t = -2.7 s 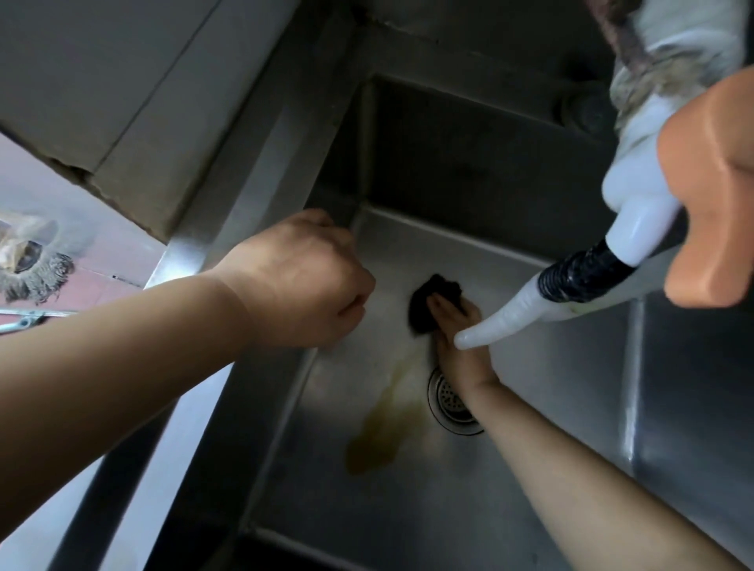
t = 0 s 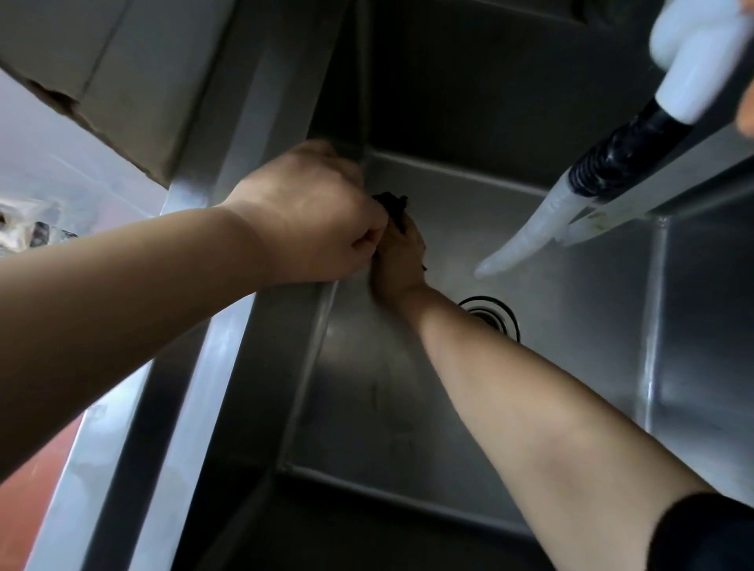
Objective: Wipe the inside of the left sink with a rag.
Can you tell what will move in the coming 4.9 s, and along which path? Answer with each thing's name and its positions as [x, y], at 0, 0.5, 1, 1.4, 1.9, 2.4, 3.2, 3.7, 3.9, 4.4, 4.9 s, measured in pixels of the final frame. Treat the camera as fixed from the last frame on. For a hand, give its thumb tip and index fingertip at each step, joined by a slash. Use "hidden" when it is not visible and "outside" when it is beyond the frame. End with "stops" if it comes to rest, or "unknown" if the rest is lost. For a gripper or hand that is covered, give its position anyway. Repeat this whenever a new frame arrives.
dark brown rag: hidden [332, 348] [323, 442] [382, 346] [404, 453] [392, 462] [294, 418] [347, 416] [431, 365] [307, 425] [445, 438]
left hand: [378, 230]/[362, 228] [373, 229]/[368, 227] [376, 228]/[371, 217] [373, 229]/[364, 221] [374, 286]/[363, 265] [321, 316]/[344, 302] [318, 312]/[346, 302] [304, 326]/[337, 307] [305, 330]/[334, 311] [306, 326]/[333, 314] [347, 359]/[341, 358]

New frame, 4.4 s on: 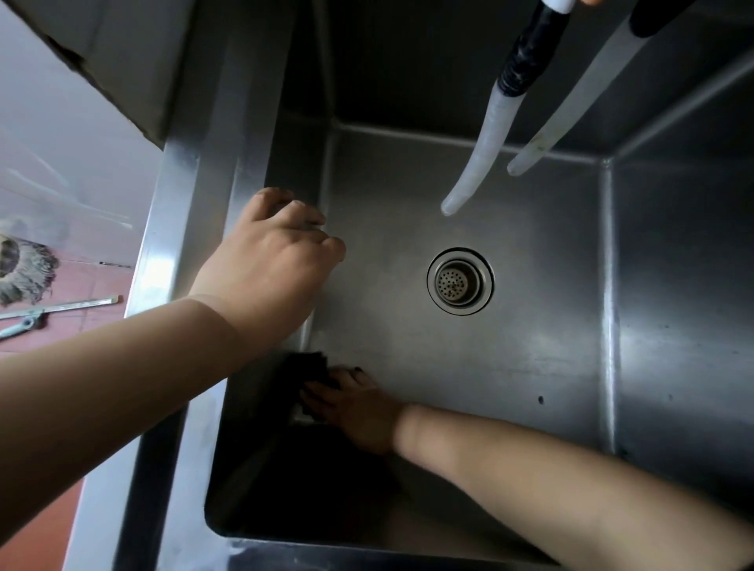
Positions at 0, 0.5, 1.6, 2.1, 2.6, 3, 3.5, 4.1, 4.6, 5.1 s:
dark brown rag: [310, 379] [437, 375] [436, 381] [511, 347] [577, 337] [551, 379] [619, 271] [651, 324] [663, 415] [732, 227]
left hand: [300, 266]/[322, 255] [340, 287]/[334, 291] [387, 368]/[400, 336] [377, 407]/[402, 370] [436, 367]/[454, 337] [439, 388]/[464, 356] [447, 385]/[469, 351] [460, 388]/[478, 357] [460, 385]/[480, 365] [465, 389]/[483, 364]
right hand: [330, 416]/[303, 392] [466, 396]/[430, 371] [431, 422]/[409, 400] [528, 357]/[496, 341] [572, 350]/[555, 339] [561, 382]/[541, 373] [624, 300]/[609, 293] [659, 346]/[657, 333] [690, 454]/[669, 442] outside/[743, 270]

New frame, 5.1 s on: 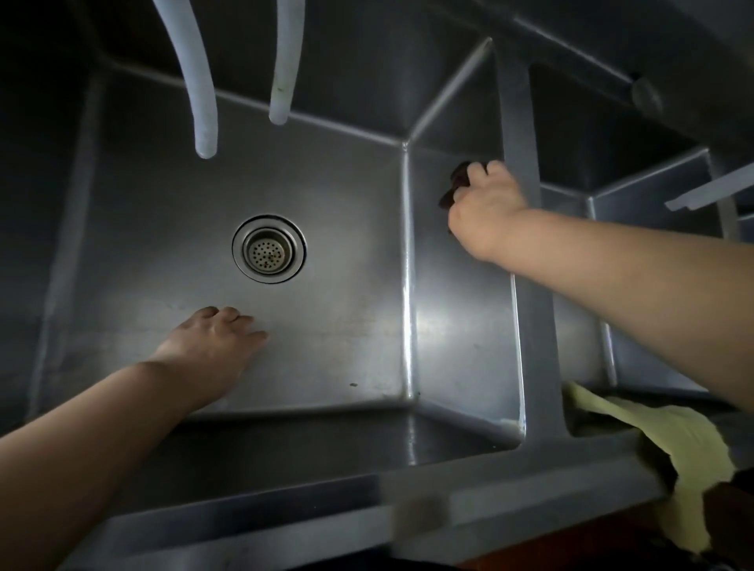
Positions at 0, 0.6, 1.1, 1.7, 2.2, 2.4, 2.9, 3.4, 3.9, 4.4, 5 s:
dark brown rag: [459, 186] [390, 381] [383, 356] [251, 363] [240, 395] [307, 390] [356, 341] [348, 394] [309, 423] [219, 475] [388, 462]
left hand: [250, 348]/[275, 322] [243, 344]/[272, 320] [223, 331]/[247, 307] [194, 317]/[218, 290] [174, 321]/[204, 290] [182, 320]/[206, 296] [183, 319]/[210, 298] [189, 322]/[216, 300] [185, 311]/[220, 289] [97, 322]/[153, 278] [150, 357]/[208, 297]
right hand: [480, 229]/[471, 222] [404, 379]/[394, 377] [382, 380]/[370, 356] [254, 396]/[232, 354] [260, 400]/[223, 402] [324, 400]/[309, 401] [378, 343]/[348, 317] [367, 396]/[333, 391] [283, 399]/[285, 419] [179, 465]/[158, 468] [385, 459]/[405, 483]

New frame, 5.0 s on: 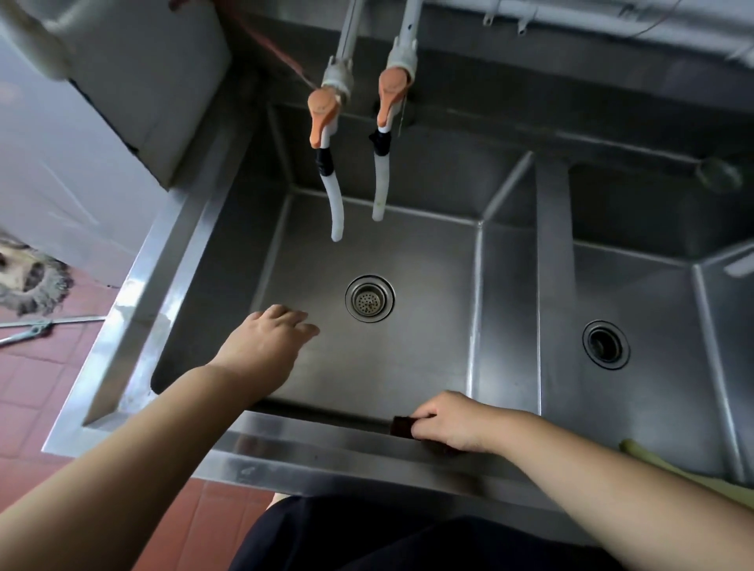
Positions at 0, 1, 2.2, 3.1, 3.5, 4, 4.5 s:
dark brown rag: [415, 430] [414, 383] [393, 413] [368, 383] [283, 362] [267, 291] [273, 377]
left hand: [296, 338]/[325, 313] [313, 374]/[317, 351] [306, 371]/[314, 369] [205, 314]/[214, 315] [204, 313]/[209, 317] [208, 309]/[206, 318] [205, 305]/[203, 317]
right hand: [414, 429]/[424, 445] [413, 385]/[404, 369] [400, 415]/[380, 409] [386, 398]/[367, 371] [290, 369]/[285, 346] [273, 311]/[263, 294] [284, 400]/[272, 392]

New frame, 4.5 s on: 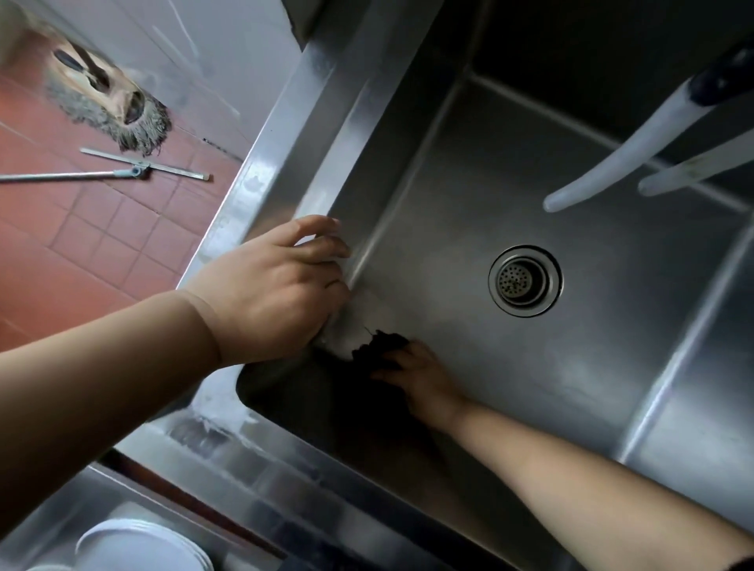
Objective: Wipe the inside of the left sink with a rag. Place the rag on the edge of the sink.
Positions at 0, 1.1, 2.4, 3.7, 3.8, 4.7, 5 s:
dark brown rag: [377, 358] [476, 387] [602, 529] hidden hidden hidden hidden
left hand: [331, 286]/[323, 297] [337, 285]/[320, 290] [511, 484]/[490, 454] unknown
right hand: [384, 392]/[373, 378] [495, 444]/[477, 419] [621, 545]/[578, 520] unknown

